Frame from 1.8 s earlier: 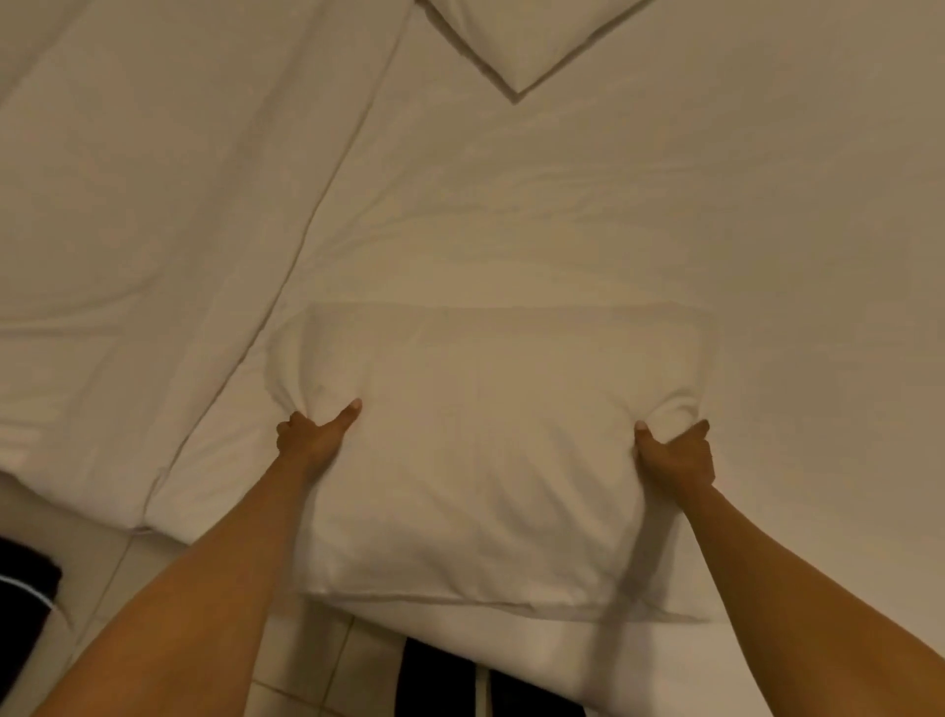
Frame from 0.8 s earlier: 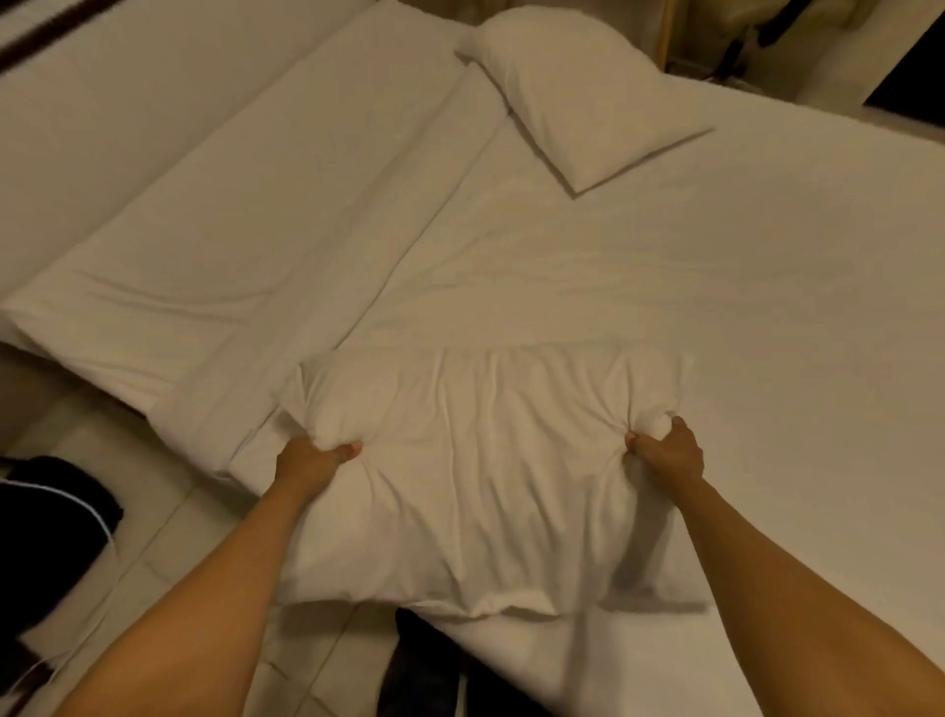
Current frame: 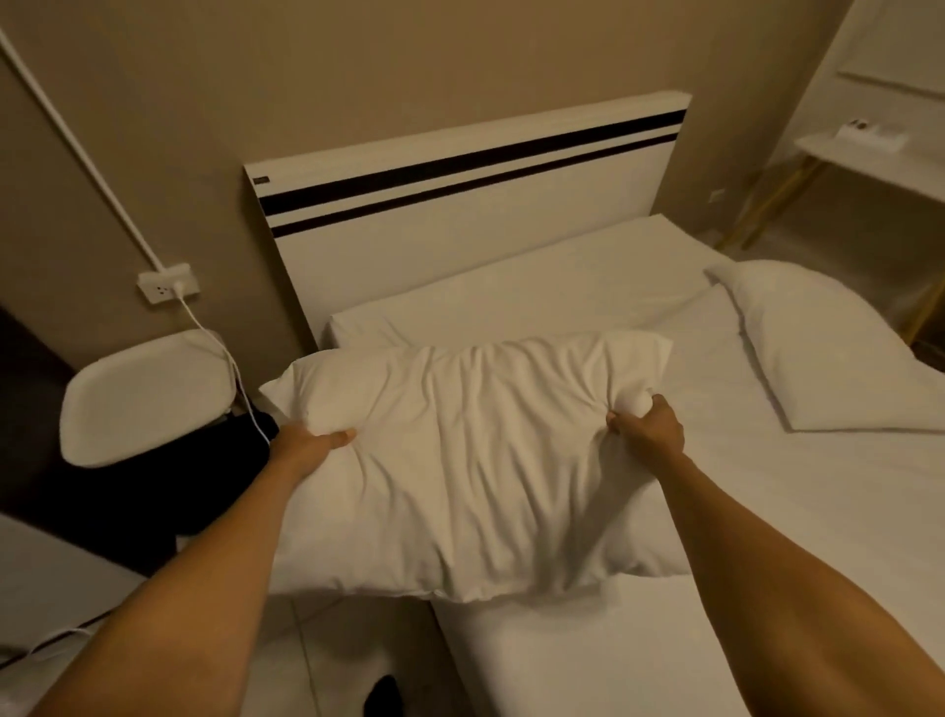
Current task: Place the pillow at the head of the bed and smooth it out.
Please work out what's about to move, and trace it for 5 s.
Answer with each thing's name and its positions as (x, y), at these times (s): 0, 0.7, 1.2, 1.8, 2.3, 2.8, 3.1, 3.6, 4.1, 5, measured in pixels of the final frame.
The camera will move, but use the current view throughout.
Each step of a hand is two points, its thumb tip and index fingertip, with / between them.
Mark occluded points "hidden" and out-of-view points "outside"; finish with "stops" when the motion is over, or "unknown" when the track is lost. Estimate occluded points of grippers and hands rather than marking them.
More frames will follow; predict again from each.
white pillow: (475, 461) (415, 368) (415, 317) (421, 311) (439, 308) (433, 328) stops
left hand: (357, 429)/(307, 426) (320, 323)/(284, 328) (329, 279)/(298, 292) (346, 277)/(325, 289) (378, 290)/(357, 305) (382, 310)/(360, 325) (378, 297)/(349, 296) (419, 271)/(407, 261) (413, 279)/(397, 272) (421, 313)/(411, 318)
right hand: (608, 414)/(641, 402) (509, 315)/(539, 312) (489, 258)/(518, 255) (479, 249)/(507, 243) (490, 247)/(511, 239) (491, 277)/(499, 274) (485, 270)/(496, 260) (444, 256)/(446, 250) (517, 268)/(525, 271) (520, 295)/(533, 286)

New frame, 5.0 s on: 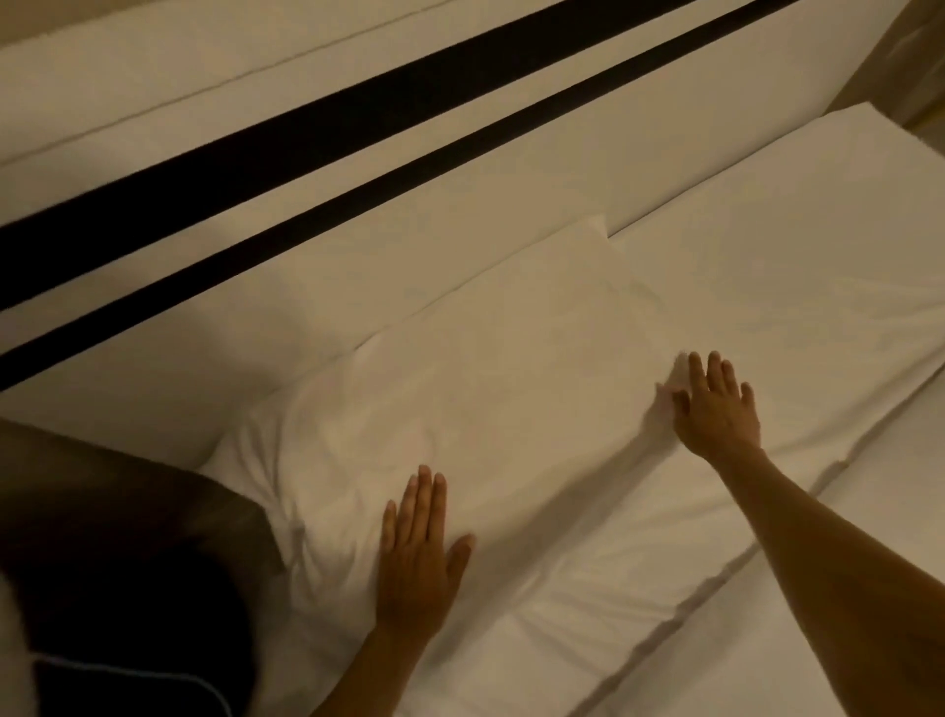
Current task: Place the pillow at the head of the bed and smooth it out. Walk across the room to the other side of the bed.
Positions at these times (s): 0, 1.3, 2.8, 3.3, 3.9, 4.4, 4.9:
left hand: (470, 525)/(438, 496) (229, 500)/(258, 476) (247, 460)/(250, 437) (289, 452)/(285, 399) (236, 372)/(280, 220) unknown
right hand: (681, 389)/(703, 356) outside/(341, 662) (336, 660)/(345, 661) (388, 637)/(449, 622) outside/(701, 658) unknown

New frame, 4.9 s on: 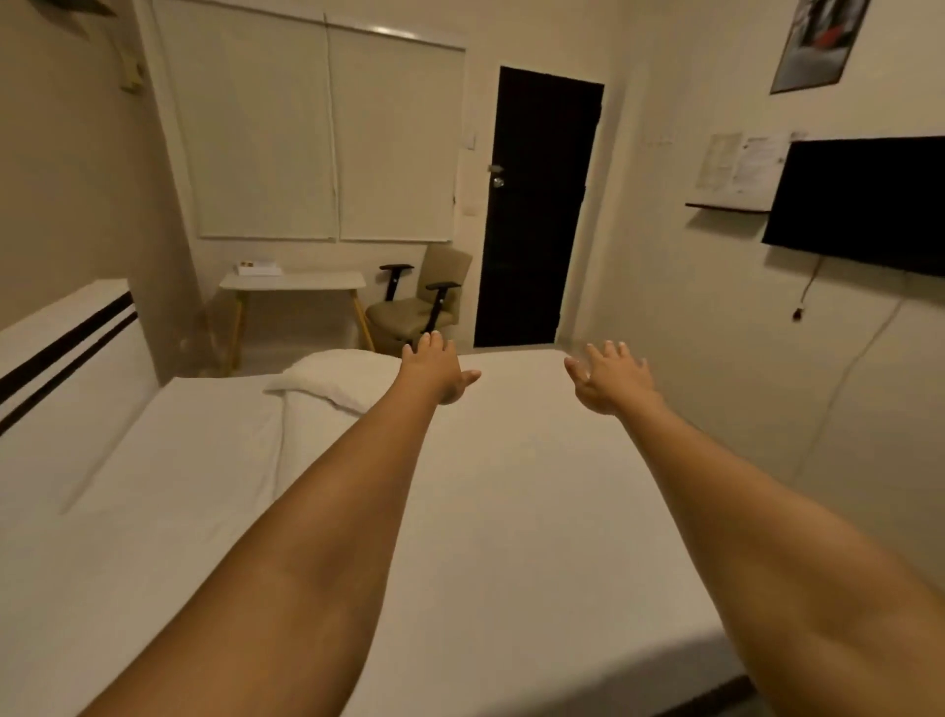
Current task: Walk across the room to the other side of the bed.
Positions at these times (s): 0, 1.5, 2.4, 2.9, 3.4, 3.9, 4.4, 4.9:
left hand: (475, 370)/(448, 338) outside outside (937, 330)/(908, 315) (851, 312)/(827, 299) (758, 279)/(739, 267) (699, 261)/(684, 252) (648, 250)/(634, 242)
right hand: (570, 360)/(592, 343) outside outside outside (878, 313)/(872, 308) (783, 277)/(777, 274) (718, 258)/(714, 254) (664, 246)/(661, 242)

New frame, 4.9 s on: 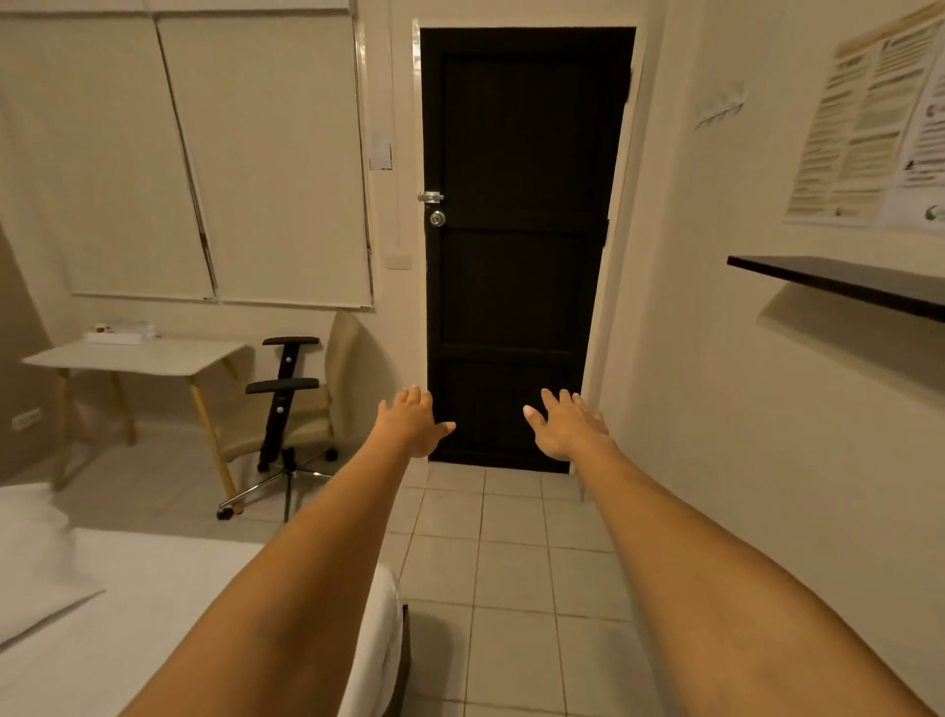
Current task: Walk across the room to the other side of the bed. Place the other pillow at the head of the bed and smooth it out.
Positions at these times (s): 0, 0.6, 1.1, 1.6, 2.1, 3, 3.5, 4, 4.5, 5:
left hand: (451, 422)/(428, 387) (470, 350)/(456, 333) (448, 319)/(431, 308) (356, 314)/(334, 307) (270, 323)/(243, 319) (94, 374)/(53, 381) (3, 398)/outside outside outside outside
right hand: (528, 411)/(545, 389) (521, 337)/(534, 328) (490, 313)/(497, 307) (399, 297)/(401, 293) (313, 299)/(311, 296) (136, 326)/(125, 324) (39, 351)/(25, 351) outside outside outside

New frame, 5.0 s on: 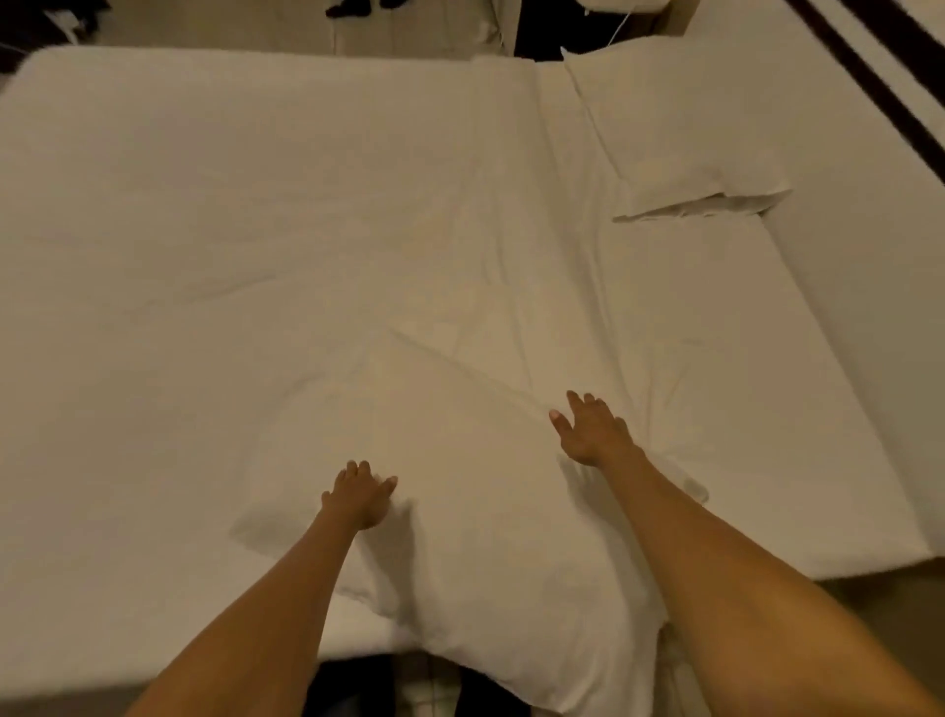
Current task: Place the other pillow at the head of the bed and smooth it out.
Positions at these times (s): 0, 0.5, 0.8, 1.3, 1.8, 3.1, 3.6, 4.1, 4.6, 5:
white pillow: (472, 517) (472, 517) (474, 513) (491, 506) (580, 477) (784, 342) (756, 346) (759, 344) (774, 353) (774, 353)
left hand: (393, 476)/(364, 463) (382, 505)/(320, 562) (375, 509)/(345, 560) (387, 505)/(391, 523) (465, 415)/(446, 437) (732, 264)/(682, 275) (700, 288)/(660, 298) (703, 279)/(672, 244) (820, 288)/(820, 269) (798, 276)/(797, 256)
right hand: (554, 411)/(572, 391) (523, 424)/(539, 403) (517, 424)/(541, 426) (555, 414)/(563, 413) (683, 381)/(690, 382) (900, 294)/(899, 297) (872, 323)/(879, 330) (871, 307)/(886, 308) (823, 319)/(846, 320) (846, 352)/(872, 352)

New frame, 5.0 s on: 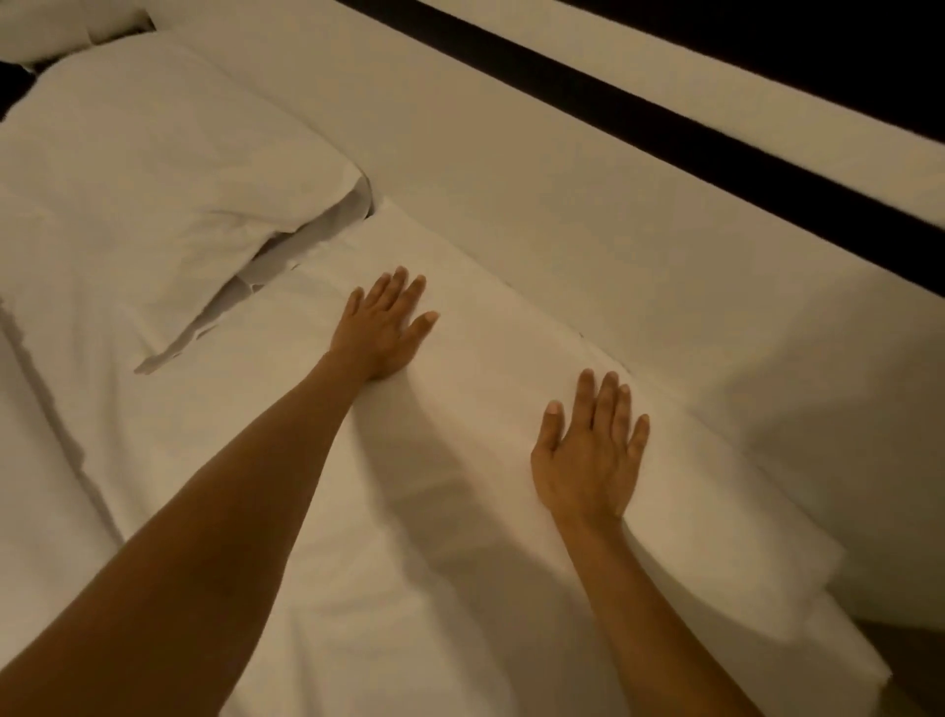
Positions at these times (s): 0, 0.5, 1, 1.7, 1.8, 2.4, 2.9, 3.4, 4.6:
left hand: (431, 315)/(418, 277) (394, 373)/(394, 326) (291, 379)/(271, 335) (318, 464)/(284, 407) (309, 466)/(274, 408) outside outside outside outside/(521, 707)
right hand: (559, 408)/(596, 374) (470, 470)/(511, 418) (551, 585)/(598, 540) (493, 694)/(532, 633) outside/(582, 667) (848, 713)/(844, 621) (820, 599)/(812, 541) (833, 594)/(807, 574) (716, 554)/(683, 488)

